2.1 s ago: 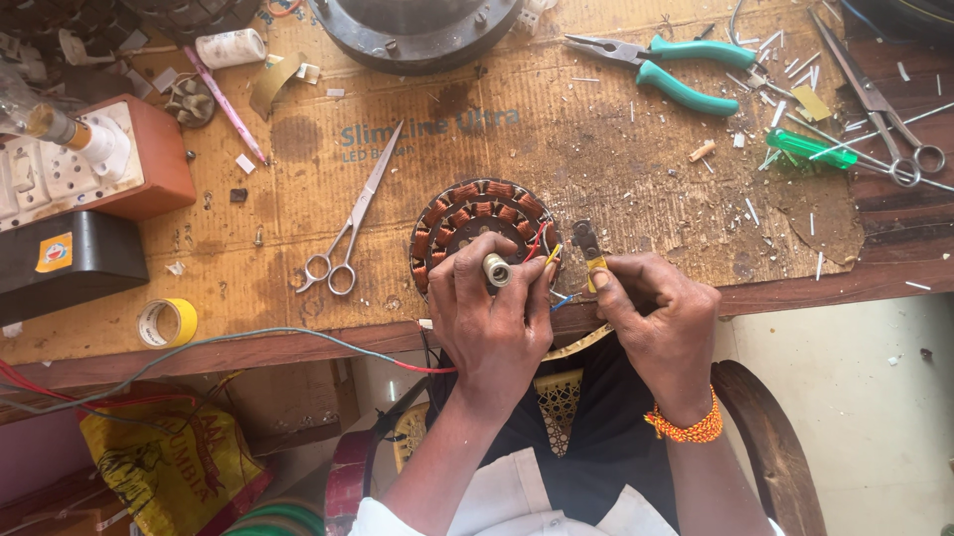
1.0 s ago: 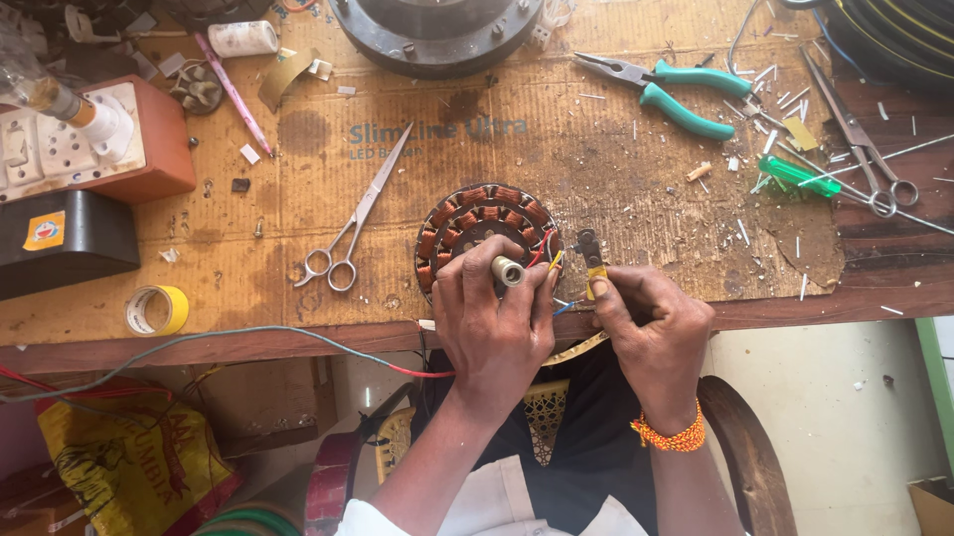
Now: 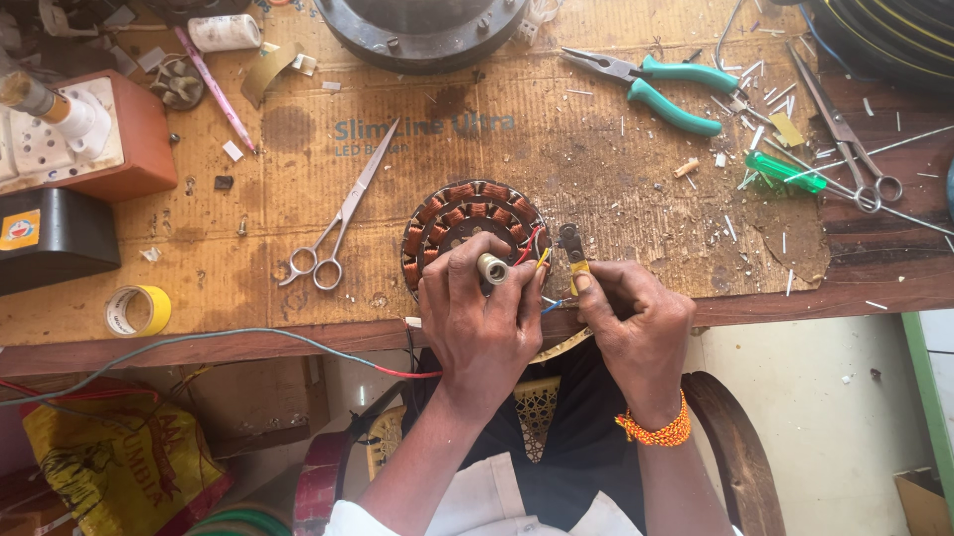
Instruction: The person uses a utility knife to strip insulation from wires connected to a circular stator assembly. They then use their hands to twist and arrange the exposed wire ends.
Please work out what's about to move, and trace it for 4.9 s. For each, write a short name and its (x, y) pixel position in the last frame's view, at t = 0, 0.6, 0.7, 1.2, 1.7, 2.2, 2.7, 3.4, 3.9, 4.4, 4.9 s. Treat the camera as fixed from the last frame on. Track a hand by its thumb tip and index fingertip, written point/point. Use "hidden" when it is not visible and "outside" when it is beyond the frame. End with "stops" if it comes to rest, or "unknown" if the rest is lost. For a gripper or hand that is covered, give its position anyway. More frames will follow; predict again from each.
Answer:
yellow-taped knife-like tool with cord: (578, 268) (579, 269) (578, 268) (580, 269) (581, 269) (581, 269) (579, 268) (580, 269) (611, 249) (571, 235) (571, 235)
left hand: (538, 272)/(527, 270) (539, 272)/(529, 270) (539, 272)/(529, 270) (540, 272)/(529, 268) (540, 270)/(529, 270) (540, 270)/(529, 270) (540, 272)/(527, 271) (540, 271)/(527, 270) (543, 272)/(527, 264) (526, 373)/(505, 350) (535, 449)/(527, 418)
right hand: (583, 276)/(587, 268) (584, 278)/(588, 269) (584, 278)/(589, 269) (584, 278)/(588, 269) (586, 278)/(591, 269) (585, 280)/(592, 269) (584, 277)/(590, 268) (586, 276)/(589, 268) (618, 249)/(611, 243) (620, 211)/(629, 205) (650, 213)/(643, 211)

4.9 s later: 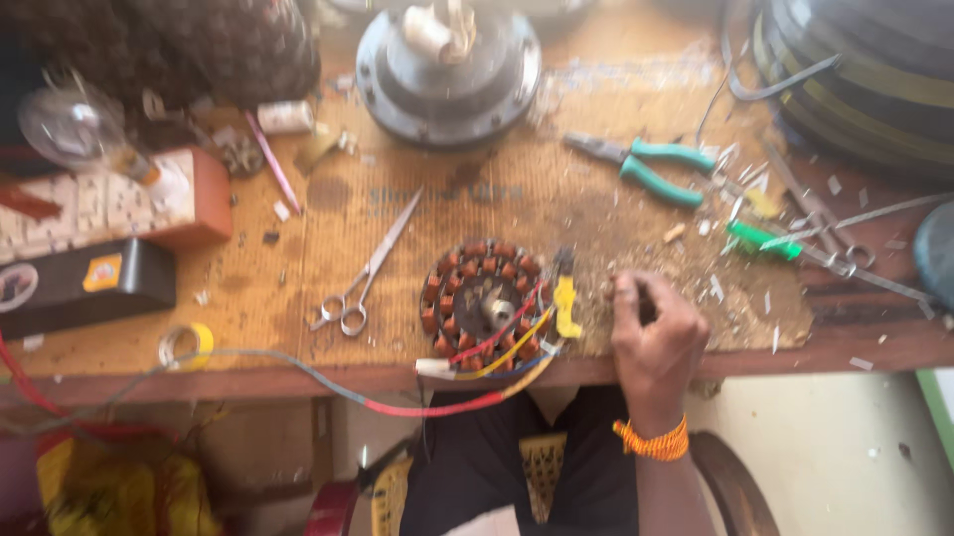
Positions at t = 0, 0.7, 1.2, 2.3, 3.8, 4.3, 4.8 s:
left hand: (521, 476)/(513, 444) (451, 486)/(458, 452) (460, 504)/(483, 468) (364, 380)/(365, 346) (379, 401)/(389, 387) (394, 398)/(400, 386) (393, 420)/(419, 416)
right hand: (630, 277)/(624, 275) (626, 272)/(621, 266) (627, 275)/(621, 270) (627, 278)/(615, 276) (427, 390)/(408, 384) (419, 386)/(410, 375) (426, 412)/(421, 394)

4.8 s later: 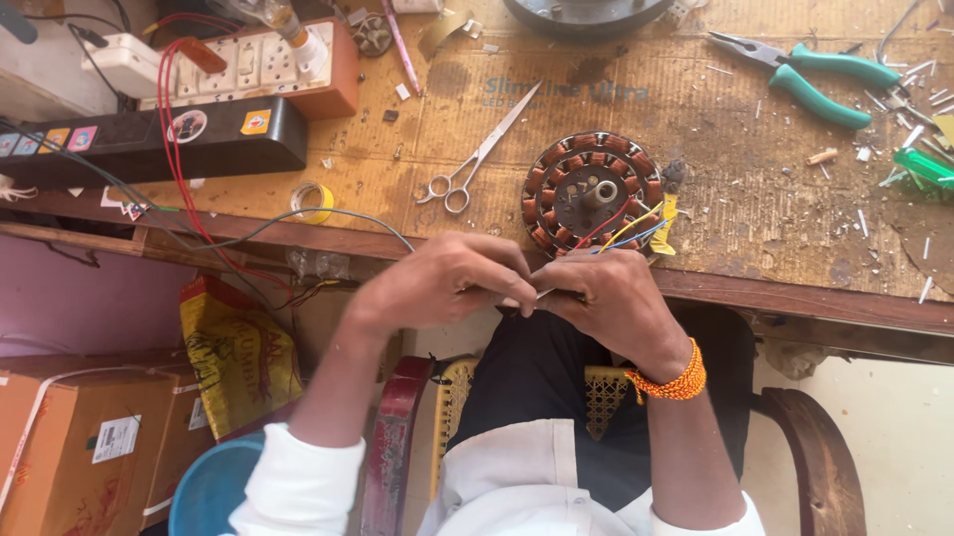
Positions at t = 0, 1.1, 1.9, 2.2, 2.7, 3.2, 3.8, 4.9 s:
yellow-taped knife-like tool with cord: (668, 213) (668, 213) (668, 213) (668, 213) (668, 213) (668, 213) (668, 213) (670, 270)
left hand: (504, 301)/(532, 300) (506, 249)/(511, 241) (497, 265)/(494, 260) (498, 239)/(490, 231) (490, 272)/(494, 278) (476, 305)/(457, 323) (521, 324)/(530, 311) (560, 382)/(574, 359)
right hand: (535, 303)/(533, 284) (524, 275)/(518, 262) (520, 244)/(524, 233) (521, 250)/(519, 233) (529, 275)/(529, 259) (535, 277)/(532, 254) (762, 268)/(761, 249) (692, 314)/(657, 286)

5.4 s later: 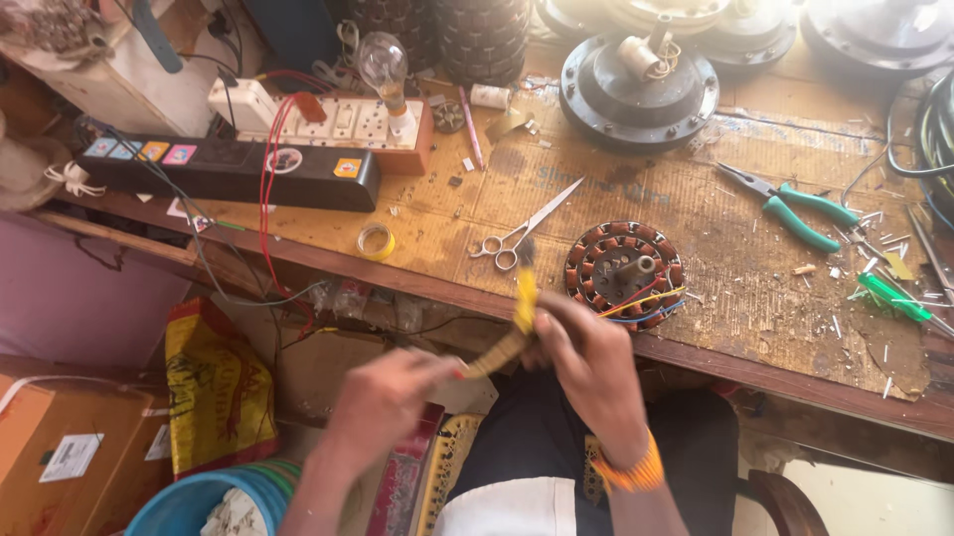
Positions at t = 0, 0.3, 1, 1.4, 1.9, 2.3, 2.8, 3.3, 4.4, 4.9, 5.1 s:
circular copper-wound stator with lead wires: (625, 274) (625, 274) (622, 271) (634, 273) (663, 289) (668, 291) (676, 287) (653, 285) (690, 298) (647, 267) (654, 278)
yellow-taped knife-like tool with cord: (526, 295) (495, 234) (488, 268) stops
left hand: (436, 381)/(458, 362) (390, 278)/(402, 255) (541, 333)/(538, 324) (546, 299)/(543, 262) (584, 261)/(585, 242) (608, 274)/(592, 220) (694, 329)/(688, 241) (571, 289)/(522, 223) (648, 330)/(638, 313) (597, 335)/(586, 321) (593, 341)/(581, 327)
right hand: (548, 328)/(537, 310) (623, 335)/(610, 318) (653, 268)/(656, 243) (668, 268)/(683, 252) (690, 265)/(705, 245) (771, 300)/(763, 290) (699, 329)/(705, 310) (709, 310)/(708, 297) (695, 373)/(694, 351) (609, 360)/(635, 333) (620, 354)/(637, 339)

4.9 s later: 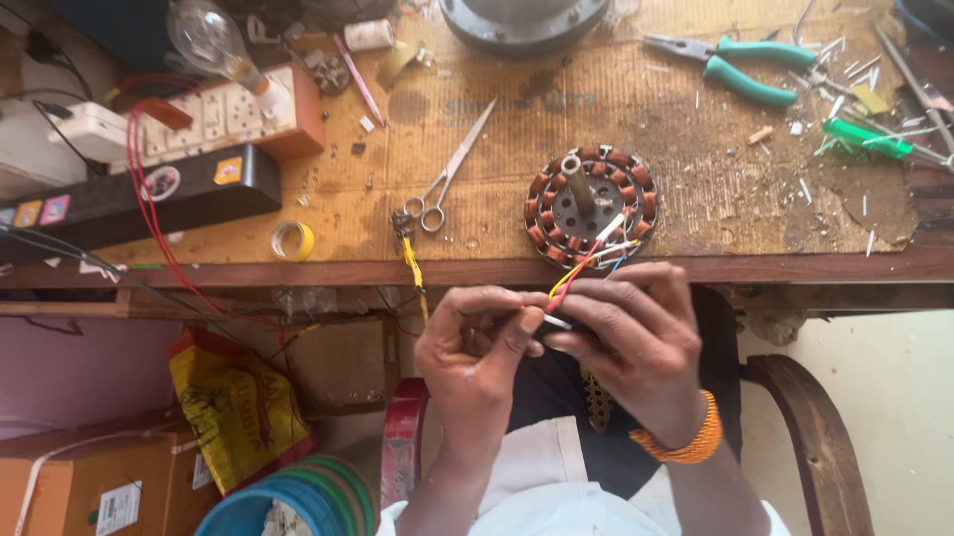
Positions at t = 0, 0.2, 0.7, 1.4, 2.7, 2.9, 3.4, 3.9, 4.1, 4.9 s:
circular copper-wound stator with lead wires: (590, 205) (602, 216) (603, 215) (613, 217) (613, 218) (620, 215) (615, 209) (611, 216) stops
left hand: (526, 315)/(510, 304) (526, 320)/(510, 308) (457, 262)/(445, 251) (619, 255)/(625, 225) (606, 255)/(627, 231) (605, 252)/(626, 231) (594, 251)/(614, 222) (593, 245)/(603, 229) (597, 248)/(605, 232) (606, 261)/(622, 241)
right hand: (549, 335)/(567, 301) (561, 324)/(571, 307) (652, 254)/(654, 231) (629, 259)/(632, 238) (623, 257)/(625, 241) (624, 258)/(626, 242) (624, 246)/(627, 232) (620, 257)/(627, 241) (620, 258)/(626, 242) (627, 263)/(632, 243)

